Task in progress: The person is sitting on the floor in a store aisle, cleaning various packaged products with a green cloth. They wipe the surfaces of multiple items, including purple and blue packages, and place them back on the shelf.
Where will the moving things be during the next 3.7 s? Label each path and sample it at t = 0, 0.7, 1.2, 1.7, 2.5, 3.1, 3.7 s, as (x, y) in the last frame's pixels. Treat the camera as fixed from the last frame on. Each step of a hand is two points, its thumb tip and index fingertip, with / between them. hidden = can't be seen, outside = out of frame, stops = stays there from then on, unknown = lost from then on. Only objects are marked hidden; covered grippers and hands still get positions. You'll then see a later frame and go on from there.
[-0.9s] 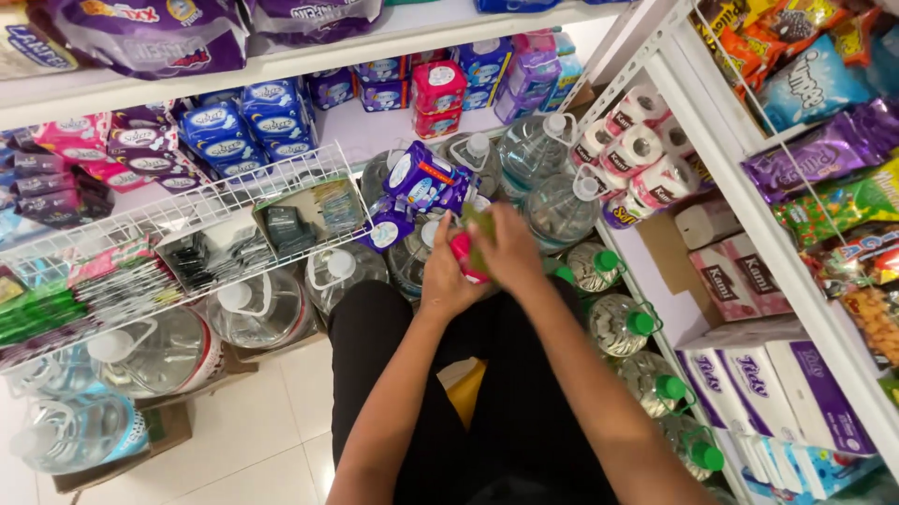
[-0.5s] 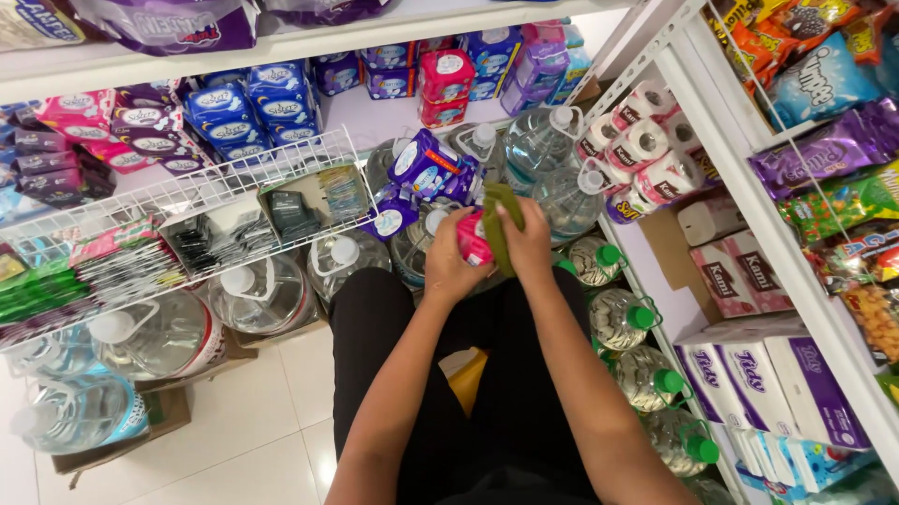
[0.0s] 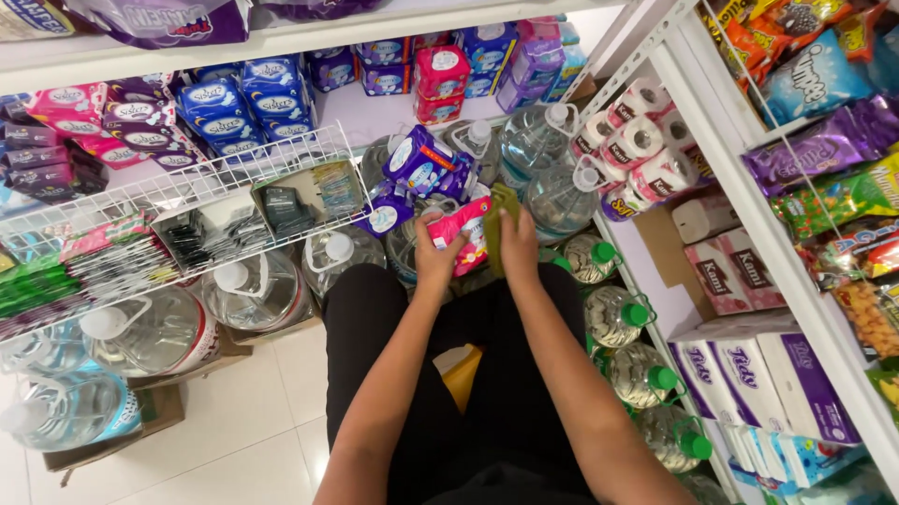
pink sanitary pad pack: (461, 234) (450, 231) (467, 221) (471, 228) (468, 244) (479, 237) (486, 196)
green cloth: (500, 220) (486, 219) (479, 265) (538, 207) (485, 220) (536, 241) (498, 254)
left hand: (467, 233)/(440, 217) (434, 225)/(456, 230) (467, 227)/(437, 218) (484, 246)/(433, 201) (489, 268)/(452, 201) (488, 257)/(446, 205) (498, 212)/(470, 157)
right hand: (501, 211)/(510, 202) (480, 228)/(501, 208) (479, 221)/(494, 215) (548, 193)/(546, 190) (483, 220)/(480, 204) (540, 233)/(541, 225) (487, 228)/(498, 204)

